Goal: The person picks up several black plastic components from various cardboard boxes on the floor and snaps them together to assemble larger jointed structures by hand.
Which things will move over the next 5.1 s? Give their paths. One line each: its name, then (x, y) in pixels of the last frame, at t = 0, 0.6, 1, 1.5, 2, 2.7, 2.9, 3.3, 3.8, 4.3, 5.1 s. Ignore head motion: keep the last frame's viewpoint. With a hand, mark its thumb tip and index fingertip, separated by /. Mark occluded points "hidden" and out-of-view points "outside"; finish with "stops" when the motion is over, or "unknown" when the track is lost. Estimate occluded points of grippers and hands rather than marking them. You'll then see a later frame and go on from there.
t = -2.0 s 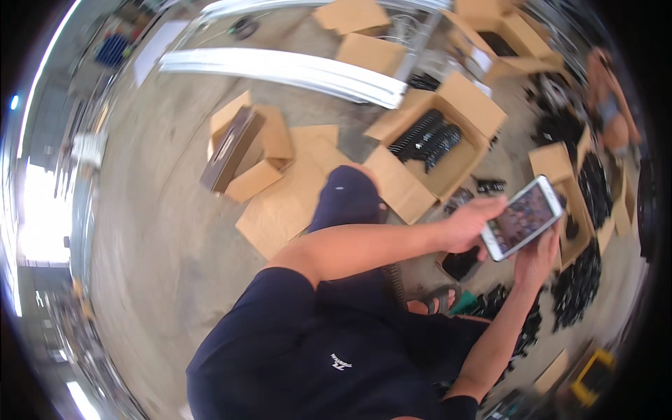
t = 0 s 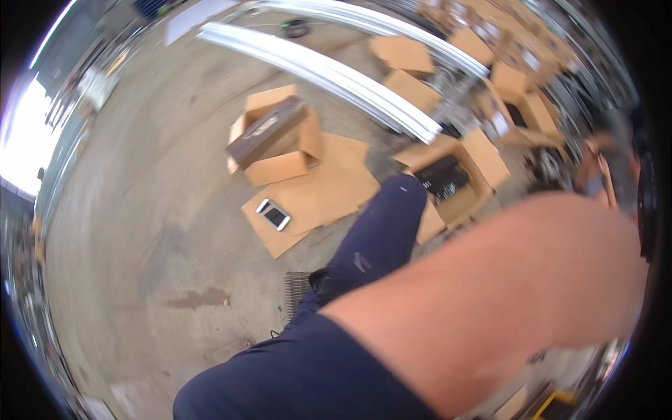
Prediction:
black angled joint half: hidden hidden hidden hidden hidden (514, 237) (520, 243) (501, 241) (498, 246) (501, 229) (504, 224)
black angled joint half: hidden hidden hidden hidden hidden (513, 239) (519, 245) (500, 244) (500, 248) (517, 241) (514, 239)
left hand: (633, 278)/(638, 263) (539, 141)/(541, 148) (532, 193)/(540, 195) (544, 192)/(548, 196) (533, 190)/(538, 193) (526, 211)/(527, 207) (512, 250)/(515, 242) (502, 253)/(499, 255) (498, 258)/(494, 257) (502, 238)/(504, 240) (507, 237)/(510, 233)
right hand: (453, 261)/(458, 251) (456, 276)/(462, 269) (448, 263)/(451, 257) (439, 199)/(445, 194) (436, 204)/(437, 206) (516, 243)/(519, 241) (512, 250)/(517, 248) (495, 262)/(502, 253) (502, 253)/(503, 249) (523, 255)/(526, 252) (501, 251)/(506, 247)

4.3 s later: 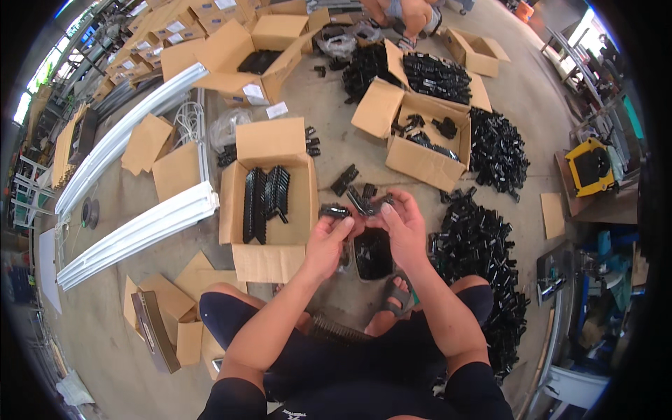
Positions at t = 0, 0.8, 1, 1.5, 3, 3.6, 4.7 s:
black angled joint half: (335, 212) (327, 214) (326, 216) (333, 211) (324, 225) (335, 228) (337, 224)
black angled joint half: (362, 203) (358, 202) (361, 215) (372, 212) (327, 222) (339, 224) (341, 219)
left hand: (346, 219)/(352, 213) (344, 223)/(345, 207) (339, 221)/(343, 207) (354, 226)/(360, 216) (332, 230)/(317, 202) (337, 237)/(327, 201) (338, 235)/(333, 200)
right hand: (384, 207)/(387, 191) (358, 235)/(360, 219) (348, 242)/(348, 225) (353, 239)/(352, 227) (363, 256)/(363, 254) (369, 226)/(366, 220) (351, 227)/(348, 221)

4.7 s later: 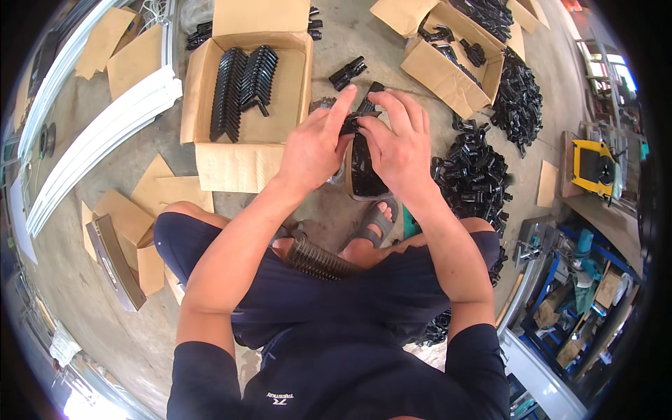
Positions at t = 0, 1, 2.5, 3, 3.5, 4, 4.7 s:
black angled joint half: (350, 124) (347, 124) (303, 74) (311, 73) (307, 72) (310, 74) (312, 78)
black angled joint half: (357, 119) (355, 118) (345, 84) (360, 82) (356, 83) (358, 87) (360, 89)
left hand: (345, 139)/(352, 89) (349, 133)/(349, 88) (305, 90)/(310, 84) (322, 92)/(322, 84) (322, 93)/(320, 84) (324, 95)/(321, 85) (327, 99)/(326, 89)
right hand: (372, 133)/(370, 124) (372, 122)/(367, 106) (348, 114)/(344, 106) (349, 91)/(346, 87) (345, 93)/(341, 90) (347, 94)/(343, 92) (348, 100)/(347, 93)

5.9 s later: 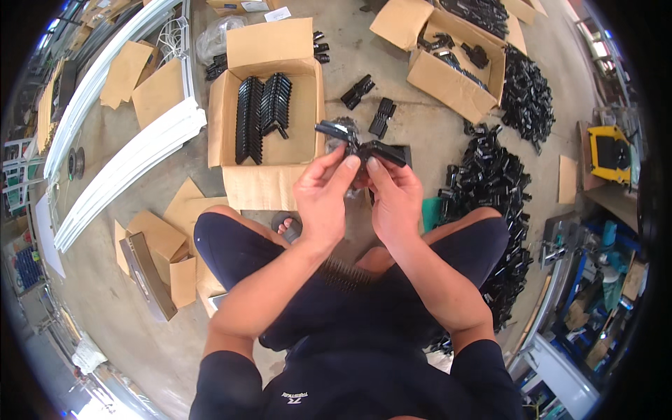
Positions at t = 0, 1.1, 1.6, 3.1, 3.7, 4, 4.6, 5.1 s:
black angled joint half: (336, 132) (333, 197) (330, 194) (333, 194) stops
black angled joint half: (384, 153) (373, 206) (372, 203) (377, 202) stops
left hand: (350, 161)/(345, 144) (342, 217)/(340, 203) (340, 215)/(339, 201) (344, 216)/(341, 201) (345, 215)/(342, 201) (347, 215)/(344, 201) stops
right hand: (370, 162)/(370, 152) (363, 214)/(362, 206) (361, 214)/(360, 206) (365, 214)/(365, 205) (364, 212)/(364, 206) (366, 211)/(365, 203) stops

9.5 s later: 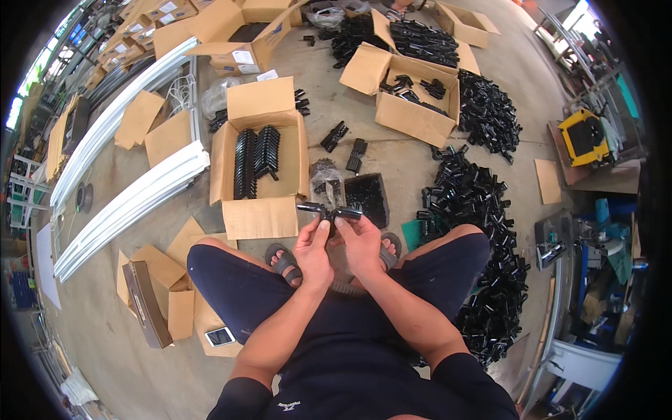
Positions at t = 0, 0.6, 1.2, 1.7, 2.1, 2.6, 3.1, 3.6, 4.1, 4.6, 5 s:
black angled joint half: (312, 208) (314, 207) (315, 208) (315, 208) (316, 209) (320, 206) (325, 207) (321, 202) (349, 237) (355, 199) (327, 164)
black angled joint half: (348, 213) (350, 214) (351, 214) (350, 214) (351, 214) (354, 211) (356, 209) (354, 206) (335, 208) (357, 189) (327, 157)
left hand: (323, 225)/(322, 216) (325, 225)/(323, 216) (326, 226)/(324, 216) (326, 225)/(323, 217) (326, 225)/(325, 217) (332, 222)/(331, 215) (334, 219)/(333, 211) (335, 217)/(334, 208) (336, 224)/(347, 225) (365, 211)/(369, 204) (341, 181)/(344, 173)
right hand: (338, 220)/(338, 214) (340, 219)/(340, 215) (341, 220)/(342, 216) (339, 219)/(340, 216) (341, 220)/(341, 216) (346, 217)/(347, 214) (350, 214)/(347, 213) (349, 213)/(349, 211) (348, 248)/(345, 210) (376, 191)/(371, 177) (347, 165)/(343, 137)

